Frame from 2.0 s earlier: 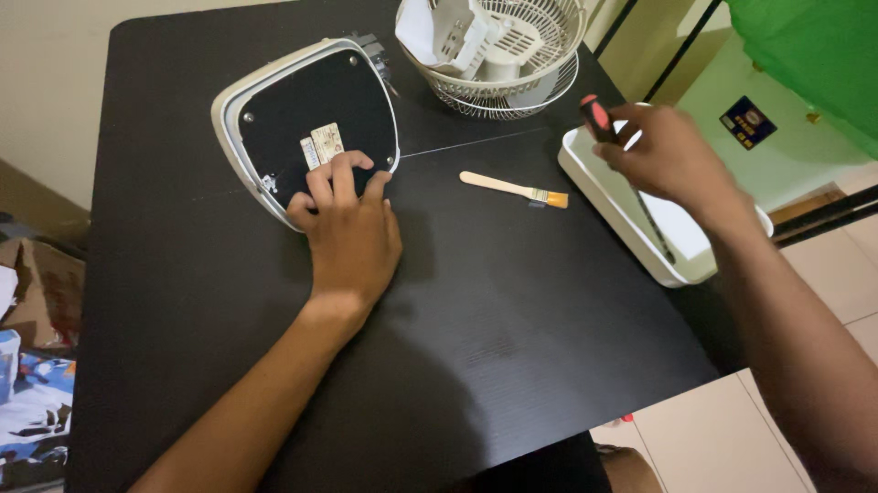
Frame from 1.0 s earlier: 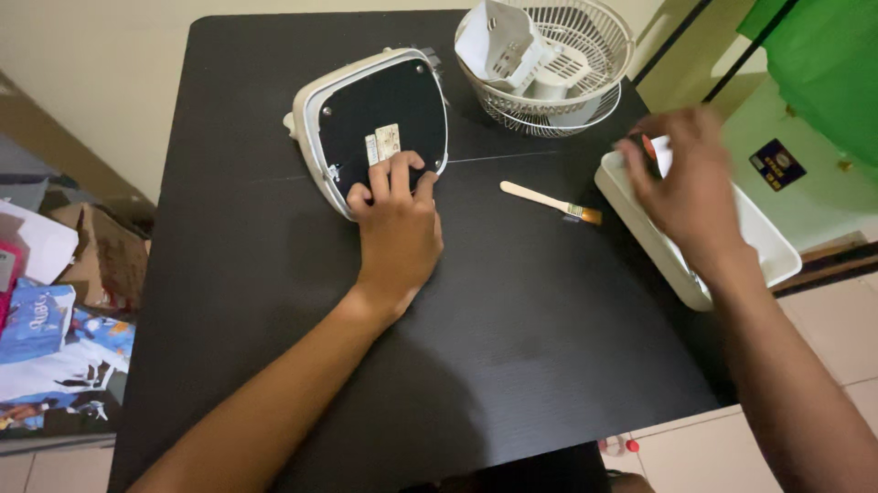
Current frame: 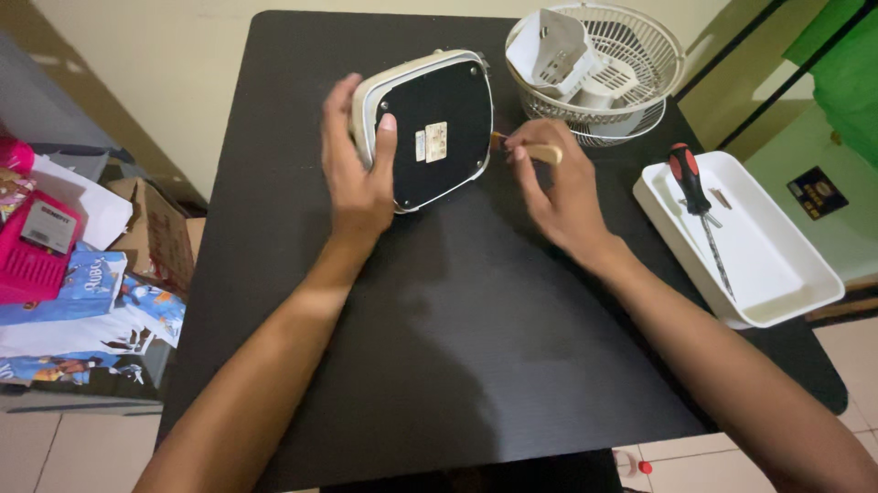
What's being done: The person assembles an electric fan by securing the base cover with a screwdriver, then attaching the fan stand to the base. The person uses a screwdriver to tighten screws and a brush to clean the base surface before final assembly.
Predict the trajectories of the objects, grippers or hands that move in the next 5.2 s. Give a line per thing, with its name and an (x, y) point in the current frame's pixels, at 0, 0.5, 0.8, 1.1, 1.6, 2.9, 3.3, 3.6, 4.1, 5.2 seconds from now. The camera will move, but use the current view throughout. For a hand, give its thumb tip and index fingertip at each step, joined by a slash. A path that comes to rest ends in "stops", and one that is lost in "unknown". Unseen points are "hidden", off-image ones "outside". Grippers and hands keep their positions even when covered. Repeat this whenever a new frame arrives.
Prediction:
small wooden-handled brush: (524, 147) (498, 173) (507, 161) (517, 108) (511, 115) (454, 161) (467, 152) (486, 130) (488, 136) hidden
cream fan base with stand: (424, 130) (422, 128) (424, 126) (423, 126) (423, 127) (424, 124) (423, 124) (423, 121) (423, 123) (447, 151)
left hand: (387, 115)/(354, 73) (379, 115)/(371, 88) (380, 113)/(374, 89) (381, 113)/(376, 89) (381, 114)/(374, 90) (362, 116)/(373, 93) (362, 114)/(375, 91) (363, 114)/(373, 90) (359, 116)/(371, 94) (362, 139)/(402, 116)
right hand: (513, 152)/(513, 141) (487, 183)/(484, 180) (498, 169)/(491, 170) (516, 119)/(502, 104) (510, 117)/(495, 111) (456, 175)/(439, 171) (467, 162)/(452, 156) (481, 145)/(464, 134) (484, 149)/(467, 137) (498, 148)/(518, 92)

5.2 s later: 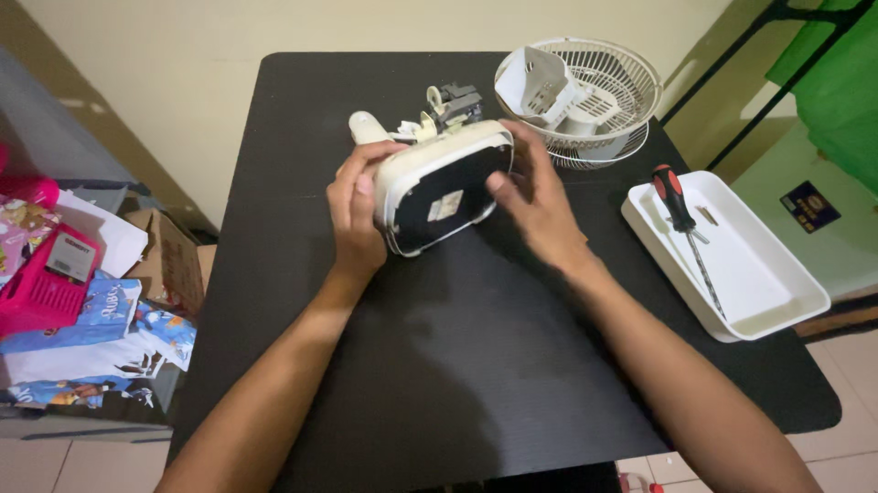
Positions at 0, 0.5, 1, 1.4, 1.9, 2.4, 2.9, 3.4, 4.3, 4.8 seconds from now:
cream fan base with stand: (442, 185) (476, 216) (510, 236) (528, 228) (522, 235) (525, 230) (530, 227) (502, 222) (485, 218) (466, 211)
grey fan motor assembly: (453, 107) (453, 107) (453, 107) (453, 107) (455, 116) (460, 112) (381, 84) (294, 46) outside outside
left hand: (363, 178)/(400, 155) (409, 183)/(437, 168) (387, 165)/(384, 157) (413, 140)/(385, 129) (479, 148)/(417, 94) (464, 143)/(426, 91) (394, 89)/(336, 76) (292, 40)/(253, 68) outside outside
right hand: (490, 180)/(507, 128) (513, 178)/(518, 160) (564, 155)/(550, 176) (571, 137)/(572, 171) (554, 155)/(549, 161) (569, 168)/(562, 152) (587, 189)/(571, 153) (530, 239)/(568, 168) (494, 256)/(541, 194) (478, 266)/(494, 201)

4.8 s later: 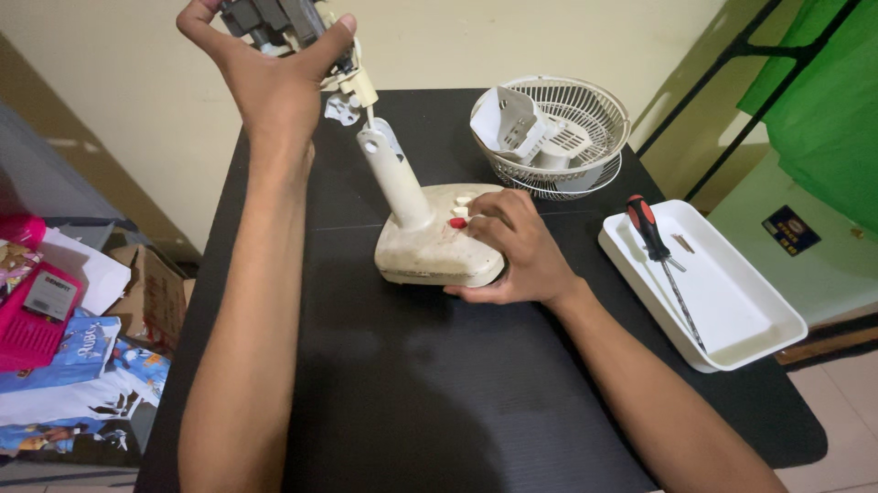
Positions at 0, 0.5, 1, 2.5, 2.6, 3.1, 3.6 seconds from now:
grey fan motor assembly: (284, 25) (329, 28) (352, 33) (375, 43) (377, 43) (393, 50) (399, 53)
left hand: (342, 34)/(231, 3) (388, 42)/outside (409, 46)/outside (426, 52)/outside (430, 54)/outside (437, 70)/(343, 4) (443, 74)/(345, 8)

